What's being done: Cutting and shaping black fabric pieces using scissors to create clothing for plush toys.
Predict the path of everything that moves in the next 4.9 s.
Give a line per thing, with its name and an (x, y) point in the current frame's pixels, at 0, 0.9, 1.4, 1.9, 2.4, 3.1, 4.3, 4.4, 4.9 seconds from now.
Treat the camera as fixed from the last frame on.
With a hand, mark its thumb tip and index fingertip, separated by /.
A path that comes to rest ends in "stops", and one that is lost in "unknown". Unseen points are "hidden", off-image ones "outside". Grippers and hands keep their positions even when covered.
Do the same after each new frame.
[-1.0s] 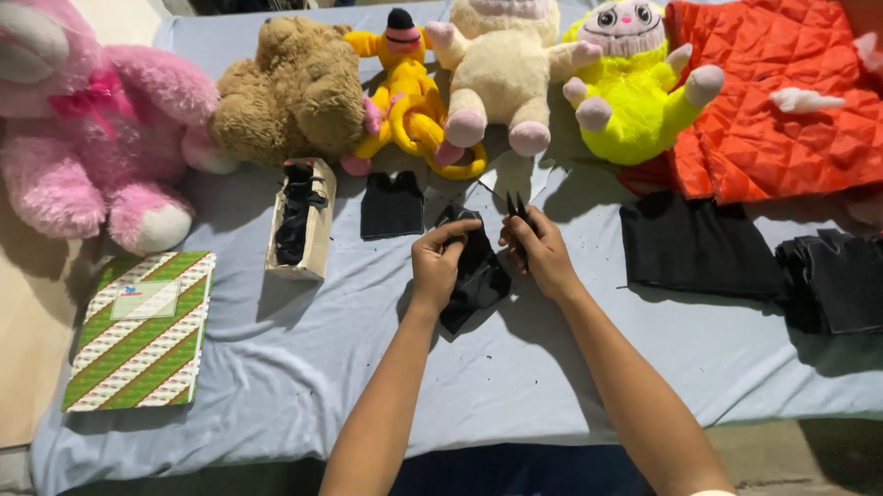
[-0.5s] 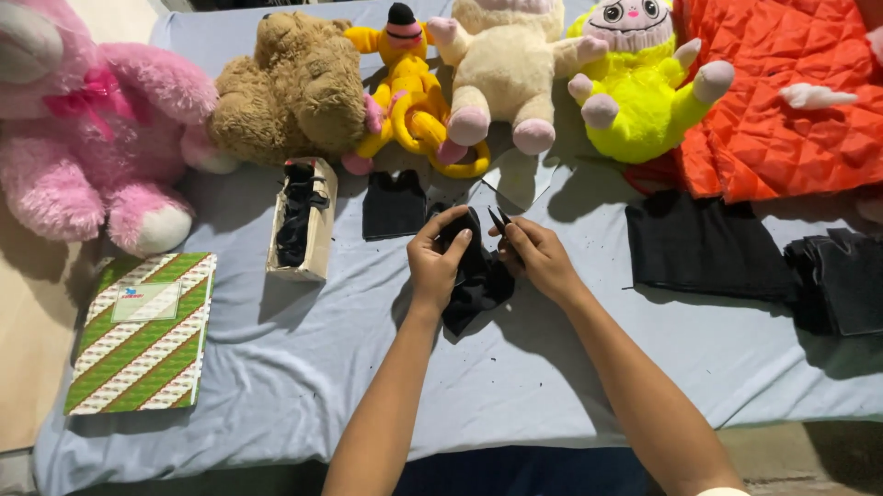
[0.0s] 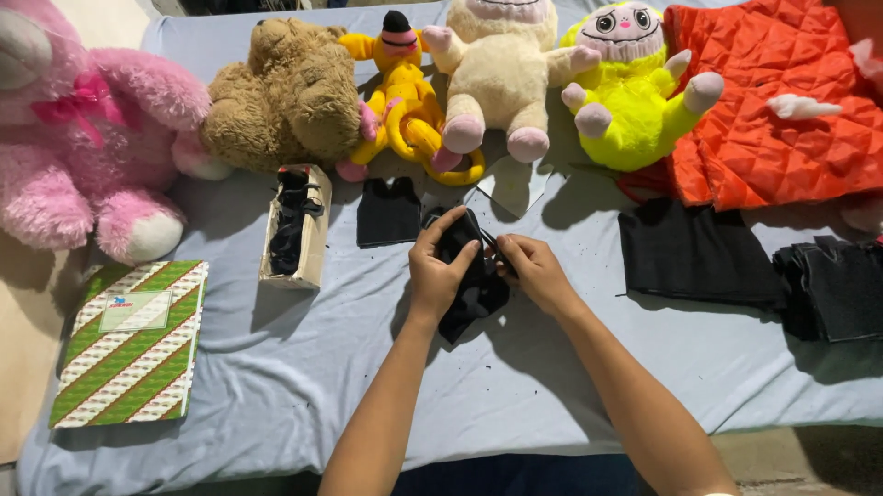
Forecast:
left hand: (477, 244)/(461, 207) (485, 247)/(459, 200) (485, 246)/(456, 198) (489, 251)/(461, 202) (493, 253)/(465, 202) stops

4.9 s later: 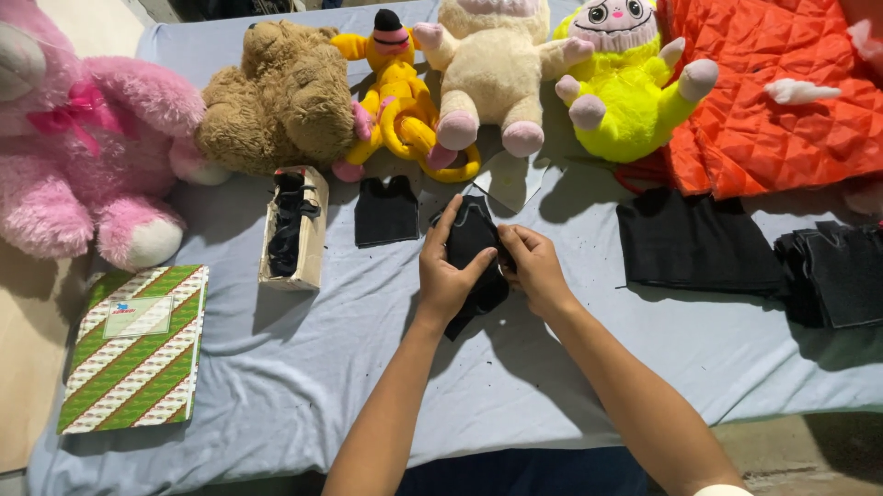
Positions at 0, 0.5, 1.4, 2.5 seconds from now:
left hand: (493, 250)/(453, 193) (497, 252)/(456, 193) (501, 256)/(463, 196) (510, 263)/(476, 201)

